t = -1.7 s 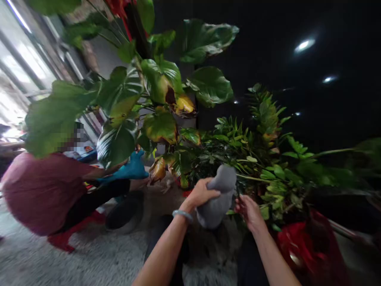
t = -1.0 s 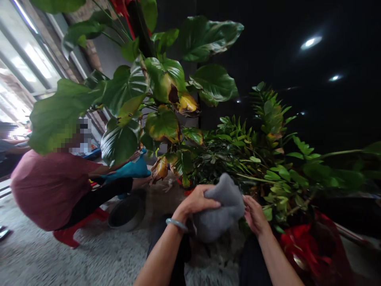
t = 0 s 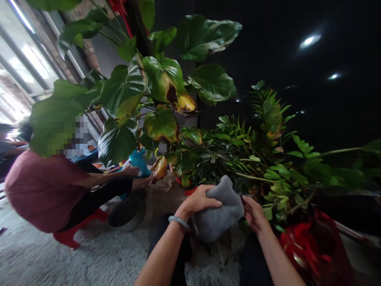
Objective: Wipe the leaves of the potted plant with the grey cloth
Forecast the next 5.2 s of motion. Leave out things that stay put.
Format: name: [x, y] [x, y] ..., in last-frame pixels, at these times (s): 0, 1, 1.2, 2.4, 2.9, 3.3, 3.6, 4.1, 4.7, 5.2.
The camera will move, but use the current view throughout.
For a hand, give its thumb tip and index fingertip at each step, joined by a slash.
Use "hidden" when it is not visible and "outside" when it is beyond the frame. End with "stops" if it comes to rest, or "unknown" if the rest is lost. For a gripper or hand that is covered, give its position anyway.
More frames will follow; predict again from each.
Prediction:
grey cloth: [220, 210] [218, 215] [225, 175] [217, 213] [216, 213] [223, 178] [214, 215] [200, 216] [192, 222] [185, 179]
left hand: [223, 206]/[223, 198] [221, 212]/[223, 203] [223, 174]/[221, 167] [221, 204]/[220, 198] [220, 203]/[220, 198] [221, 181]/[220, 175] [213, 211]/[215, 205] [201, 212]/[201, 207] [194, 216]/[197, 211] [179, 174]/[180, 171]
right hand: [239, 196]/[242, 201] [239, 195]/[242, 200] [239, 194]/[241, 199] [238, 197]/[241, 200] [237, 197]/[241, 200] [237, 196]/[240, 200] [237, 199]/[241, 201] [233, 203]/[238, 208] [216, 180]/[218, 185] [214, 183]/[216, 184]

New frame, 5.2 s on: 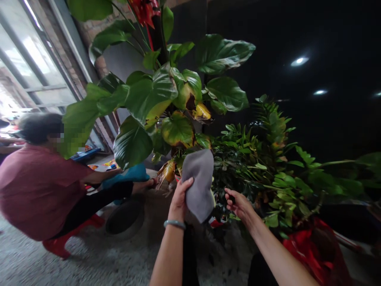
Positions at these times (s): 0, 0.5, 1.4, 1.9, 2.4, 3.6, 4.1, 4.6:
grey cloth: [199, 184] [203, 201] [214, 201] [217, 203] [215, 204] [195, 181] [194, 180] [187, 177]
left hand: [195, 179]/[193, 175] [201, 193]/[198, 190] [213, 195]/[210, 193] [214, 195]/[209, 192] unknown
right hand: [224, 189]/[226, 190] [228, 198]/[230, 198] [229, 198]/[231, 198] [227, 202]/[222, 199] [216, 196]/[218, 197] [198, 180]/[198, 178] [197, 179]/[197, 177] [191, 174]/[191, 172]

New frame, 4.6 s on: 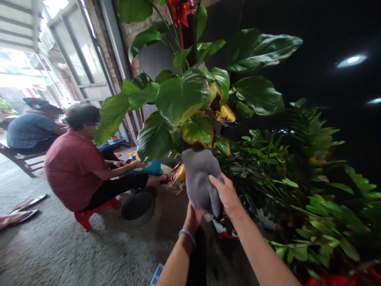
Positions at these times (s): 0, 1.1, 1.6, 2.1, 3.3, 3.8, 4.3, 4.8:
grey cloth: [202, 180] [217, 176] [222, 174] [221, 176] [226, 183] [239, 184] [248, 233] [304, 198]
left hand: [195, 189]/[205, 193] [192, 192]/[199, 190] [204, 194]/[209, 194] [204, 192]/[211, 195] [201, 191]/[212, 195] unknown
right hand: [207, 177]/[207, 175] [222, 180]/[221, 179] [227, 180]/[227, 179] [225, 181]/[224, 180] [229, 190]/[229, 190] [242, 190]/[241, 189] [255, 224]/[249, 220] [307, 206]/[299, 204]

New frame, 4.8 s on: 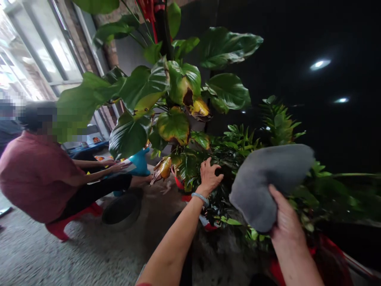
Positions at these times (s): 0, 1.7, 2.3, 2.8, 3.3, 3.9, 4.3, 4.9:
grey cloth: [265, 183] [218, 232] [229, 238] [218, 236] [219, 237] [228, 237] [223, 232] [218, 237]
left hand: [221, 175]/[221, 169] [205, 181]/[207, 174] [209, 190]/[209, 173] [207, 186]/[209, 174] [207, 189]/[209, 178] [212, 199]/[212, 195] [212, 198]/[206, 198] [208, 194]/[201, 198]
right hand: [266, 189]/[262, 189] [231, 213]/[230, 217] [242, 225]/[240, 216] [229, 213]/[227, 216] [230, 215]/[226, 217] [237, 213]/[233, 213] [232, 213]/[230, 216] [227, 212]/[223, 215]

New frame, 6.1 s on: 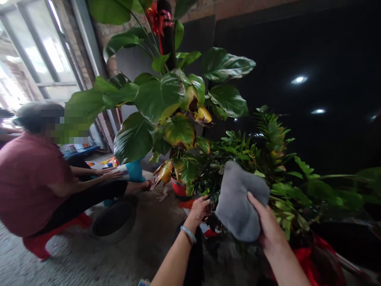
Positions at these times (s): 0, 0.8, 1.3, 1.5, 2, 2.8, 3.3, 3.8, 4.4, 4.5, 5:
grey cloth: [240, 201] [233, 207] [229, 211] [235, 226] [229, 252] [222, 181] [218, 191] [221, 191] [224, 173] [217, 171] [223, 176]
left hand: [213, 201]/[210, 198] [213, 201]/[208, 203] [212, 201]/[207, 203] [211, 200]/[207, 202] [201, 198]/[197, 194] [190, 187]/[201, 187] [192, 187]/[200, 186] unknown

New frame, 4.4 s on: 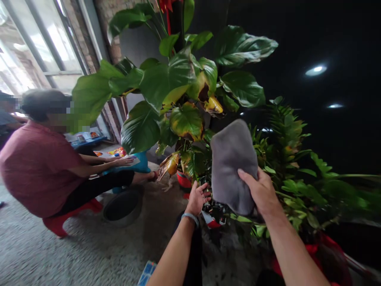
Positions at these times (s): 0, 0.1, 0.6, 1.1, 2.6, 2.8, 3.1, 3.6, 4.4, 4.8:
grey cloth: [235, 167] [227, 164] [233, 170] [255, 190] [239, 216] [243, 179] [240, 236] [235, 241] [233, 241] [214, 159]
left hand: [196, 180]/[208, 182] [197, 180]/[208, 183] [198, 181]/[209, 184] [199, 182]/[209, 184] [203, 181]/[213, 184] [207, 182]/[215, 185] [216, 191]/[215, 190] [215, 193]/[213, 189] [194, 184]/[193, 180] [186, 176]/[194, 176]
right hand: [234, 172]/[234, 170] [228, 174]/[229, 172] [236, 177]/[235, 174] [256, 188]/[254, 185] [240, 207]/[237, 200] [248, 182]/[246, 182] [244, 212]/[239, 213] [238, 219]/[234, 220] [235, 222]/[233, 223] [217, 157]/[216, 158]

